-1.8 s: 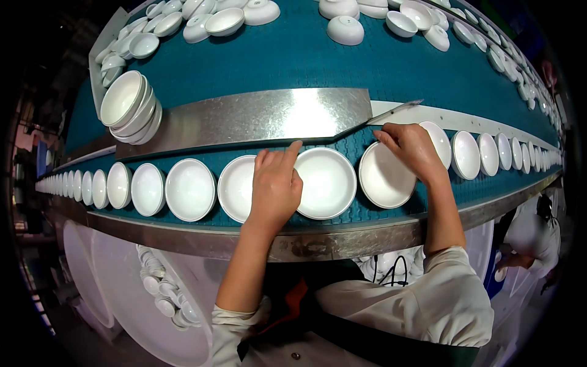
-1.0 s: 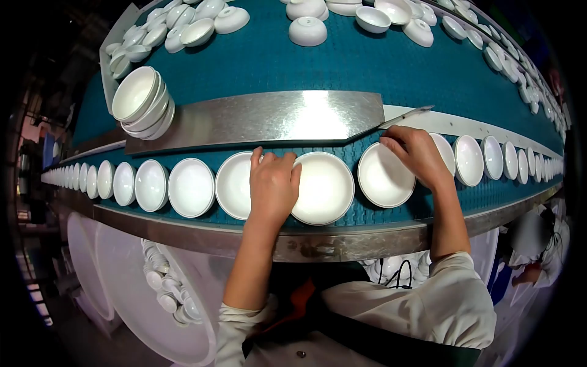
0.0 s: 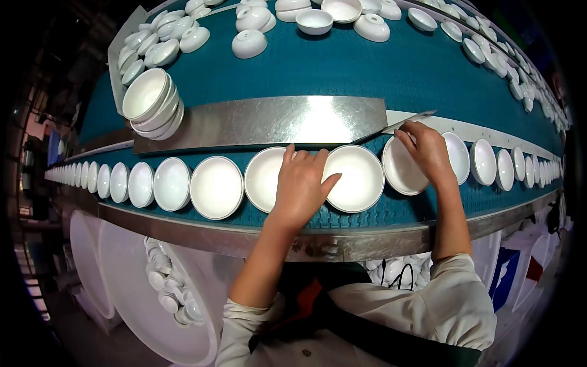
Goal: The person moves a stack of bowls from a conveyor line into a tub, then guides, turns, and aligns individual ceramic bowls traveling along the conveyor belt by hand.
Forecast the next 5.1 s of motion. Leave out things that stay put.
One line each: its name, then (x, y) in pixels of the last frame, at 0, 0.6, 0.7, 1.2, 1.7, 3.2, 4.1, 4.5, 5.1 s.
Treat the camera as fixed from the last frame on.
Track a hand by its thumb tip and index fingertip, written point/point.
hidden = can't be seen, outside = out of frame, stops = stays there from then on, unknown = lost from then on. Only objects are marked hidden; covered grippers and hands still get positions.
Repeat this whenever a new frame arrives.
bluish white ceramic bowl: (456, 158) (456, 158) (459, 179) (455, 182) (455, 182) (469, 185) (492, 189) (456, 186) (463, 189)
left hand: (330, 173)/(323, 153) (387, 182)/(386, 158) (380, 175)/(383, 154) (432, 171)/(432, 156) (437, 166)/(438, 148) (458, 170)/(453, 162) (493, 177)/(495, 167) (447, 185)/(437, 184) (456, 156)/(452, 152)
right hand: (398, 132)/(404, 134) (440, 134)/(442, 133) (444, 141)/(447, 143) (470, 136)/(470, 135) (485, 145)/(483, 145) (517, 152)/(515, 147) (525, 151)/(523, 147) (531, 149)/(528, 146) (537, 154)/(536, 152)

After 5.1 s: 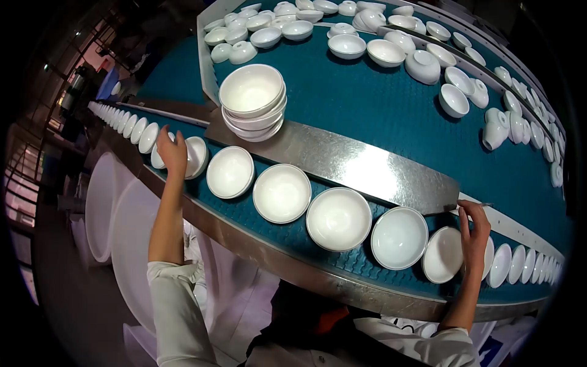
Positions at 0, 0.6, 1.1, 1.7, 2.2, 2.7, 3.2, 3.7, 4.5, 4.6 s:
left hand: (176, 131)/(166, 125) (367, 215)/(368, 204) (424, 238)/(428, 222) (457, 252)/(463, 237) (483, 257)/(490, 242) (505, 264)/(510, 250) (520, 263)/(527, 252) (526, 271)/(533, 258) (539, 271)/(544, 261) (543, 271)/(548, 261)
right hand: (461, 209)/(460, 203) (496, 226)/(497, 218) (497, 243)/(497, 237) (512, 249)/(512, 247) (525, 253)/(525, 249) (537, 251)/(536, 249) (539, 255)/(537, 255) (546, 252)/(545, 252) (551, 256)/(550, 256) (554, 256)/(553, 254)

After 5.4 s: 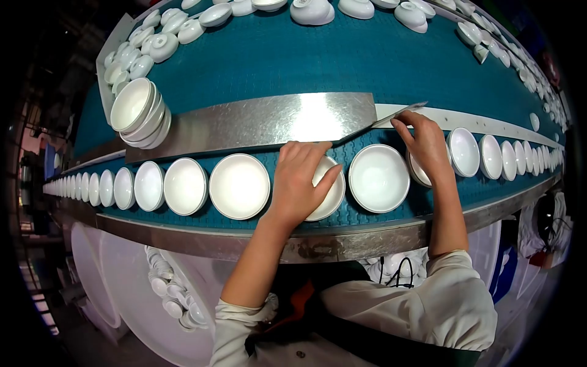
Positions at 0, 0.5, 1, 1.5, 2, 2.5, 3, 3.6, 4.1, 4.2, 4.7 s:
left hand: (333, 167)/(329, 146) (368, 165)/(372, 140) (410, 167)/(411, 151) (460, 174)/(456, 148) (472, 166)/(471, 149) (470, 161)/(470, 143) (474, 164)/(476, 147) (487, 165)/(490, 151) (501, 165)/(503, 152) (501, 163)/(503, 150) (509, 165)/(511, 154)
right hand: (396, 121)/(398, 119) (423, 131)/(426, 133) (454, 126)/(455, 125) (475, 128)/(474, 126) (483, 133)/(481, 135) (485, 141)/(483, 140) (494, 140)/(492, 135) (505, 143)/(504, 140) (513, 142)/(512, 140) (514, 142)/(513, 141) (521, 145)/(519, 143)

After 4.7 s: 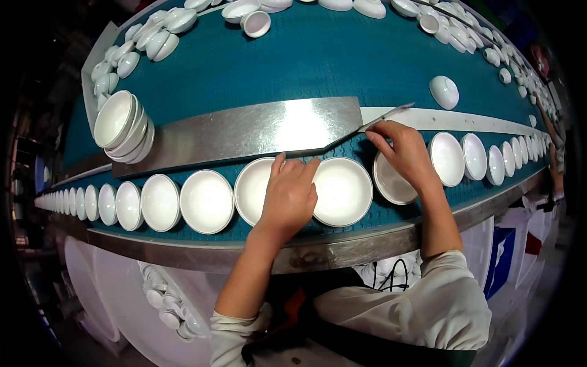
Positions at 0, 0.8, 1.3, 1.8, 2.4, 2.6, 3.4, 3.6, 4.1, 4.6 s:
left hand: (309, 186)/(317, 163) (380, 168)/(381, 145) (426, 179)/(423, 156) (457, 171)/(455, 150) (479, 165)/(480, 147) (486, 175)/(480, 152) (493, 162)/(494, 149) (500, 155)/(501, 141) (504, 160)/(505, 147) (518, 160)/(515, 148)
right hand: (370, 136)/(373, 132) (433, 129)/(434, 130) (454, 130)/(452, 127) (469, 139)/(467, 140) (484, 157)/(481, 148) (486, 151)/(482, 144) (507, 133)/(505, 132) (507, 138)/(505, 140) (515, 134)/(513, 132) (521, 134)/(519, 132)

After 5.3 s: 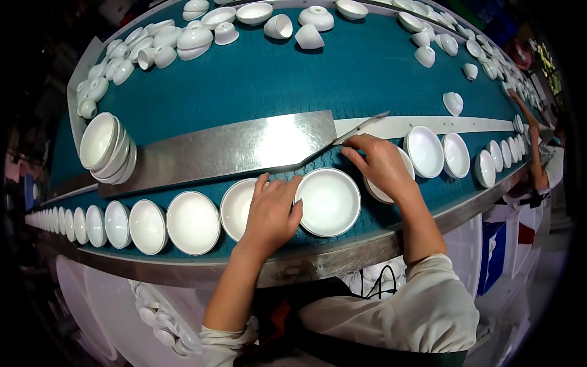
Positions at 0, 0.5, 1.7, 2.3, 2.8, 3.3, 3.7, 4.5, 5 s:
white ceramic bowl: (388, 174) (388, 191) (385, 192) (385, 192) (385, 192) (385, 192) (385, 192) hidden hidden
white ceramic bowl: (485, 169) (485, 169) (485, 169) (488, 168) (474, 163) stops
white ceramic bowl: hidden hidden (499, 155) (499, 155) (499, 155) (491, 158) stops
left hand: (301, 205)/(300, 180) (357, 196)/(352, 169) (433, 168)/(432, 146) (439, 161)/(441, 149) (461, 159)/(462, 144) (484, 162)/(483, 146) (480, 152)/(480, 139) (498, 150)/(499, 139) (495, 149)/(495, 139)
right hand: (346, 151)/(348, 145) (388, 151)/(389, 151) (451, 136)/(452, 138) (482, 158)/(477, 145) (480, 140)/(476, 135) (486, 146)/(484, 142) (500, 143)/(497, 135) (503, 145)/(501, 140) (510, 142)/(507, 134)

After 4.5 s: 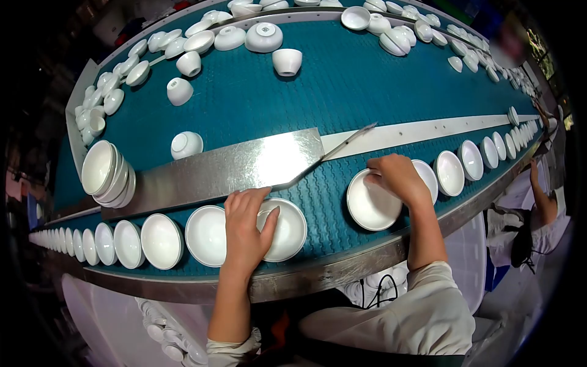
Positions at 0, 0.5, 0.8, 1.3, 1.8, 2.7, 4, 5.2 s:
white ceramic bowl: (373, 199) (336, 215) (336, 215) (336, 215) (336, 215) (336, 215) (336, 215) hidden
white ceramic bowl: (422, 183) (416, 187) (409, 191) (387, 199) (387, 199) (387, 199) (387, 199) hidden
white ceramic bowl: (449, 173) (449, 173) (449, 173) (449, 175) (427, 188) (427, 188) (427, 188) hidden
bluish white ceramic bowl: hidden (471, 161) (471, 161) (471, 161) (471, 161) (466, 164) (458, 176) (458, 176)
white ceramic bowl: (395, 41) (395, 41) (395, 41) (395, 41) (395, 41) (458, 85) (477, 168) (477, 168)
left hand: (275, 212)/(270, 191) (306, 203)/(306, 181) (356, 194)/(349, 171) (373, 180)/(372, 162) (401, 183)/(402, 167) (457, 168)/(444, 155) (474, 155)/(473, 142) (494, 148)/(493, 143)
right hand: (369, 181)/(369, 170) (401, 169)/(399, 151) (407, 171)/(404, 165) (439, 159)/(436, 144) (415, 76)/(412, 55) (466, 79)/(457, 79) (493, 135)/(490, 132) (504, 136)/(500, 132)

